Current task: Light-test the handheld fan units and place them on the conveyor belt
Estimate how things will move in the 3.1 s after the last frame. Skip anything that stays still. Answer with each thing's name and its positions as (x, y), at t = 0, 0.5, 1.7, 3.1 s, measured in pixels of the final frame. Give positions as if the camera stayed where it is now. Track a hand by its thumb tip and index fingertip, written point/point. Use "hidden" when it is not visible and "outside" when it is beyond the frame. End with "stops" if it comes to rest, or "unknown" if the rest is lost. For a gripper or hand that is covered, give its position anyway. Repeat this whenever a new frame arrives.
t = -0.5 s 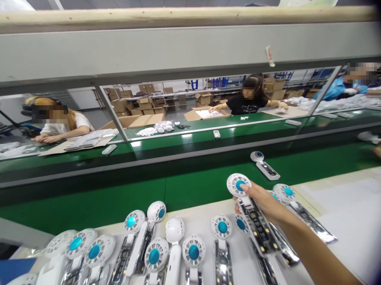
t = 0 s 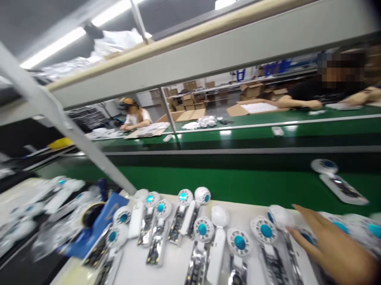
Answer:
white fan with teal hub: (109, 235) (107, 238) (133, 179) hidden
white fan with teal hub: (110, 255) (103, 260) (147, 181) hidden
white fan with teal hub: (148, 218) (148, 218) (167, 182) (162, 169)
white fan with teal hub: (158, 231) (158, 231) (179, 181) (169, 170)
white fan with teal hub: (199, 251) (194, 266) (231, 180) (231, 180)
white fan with teal hub: (238, 258) (238, 258) (237, 210) (226, 176)
right hand: (287, 229)/(290, 204) outside (236, 245)/(217, 232) outside

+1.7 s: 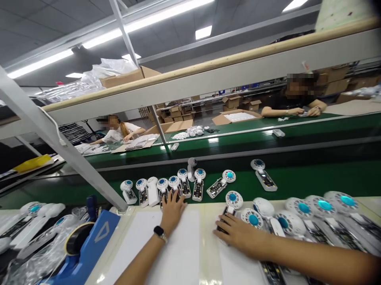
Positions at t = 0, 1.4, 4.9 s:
white fan with teal hub: (163, 191) (158, 179) hidden
white fan with teal hub: (175, 188) (165, 179) hidden
white fan with teal hub: (230, 209) (218, 180) hidden
white fan with teal hub: (257, 232) hidden (192, 205)
white fan with teal hub: (356, 219) (367, 223) (258, 198)
right hand: (232, 241)/(214, 232) (342, 272)/(349, 230) (263, 201)/(262, 193)

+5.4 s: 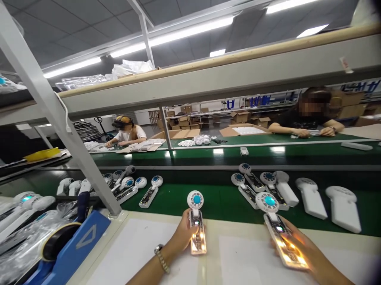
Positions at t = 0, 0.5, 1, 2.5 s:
white fan with teal hub: (196, 222) (197, 222) (198, 222) (194, 230)
white fan with teal hub: (280, 230) (278, 229) (275, 231) (288, 242)
left hand: (201, 225)/(196, 211) (202, 225)/(197, 213) (202, 230)/(198, 212) (193, 211)/(198, 215)
right hand: (280, 227)/(276, 217) (279, 228)/(277, 217) (280, 232)/(273, 216) (290, 222)/(275, 226)

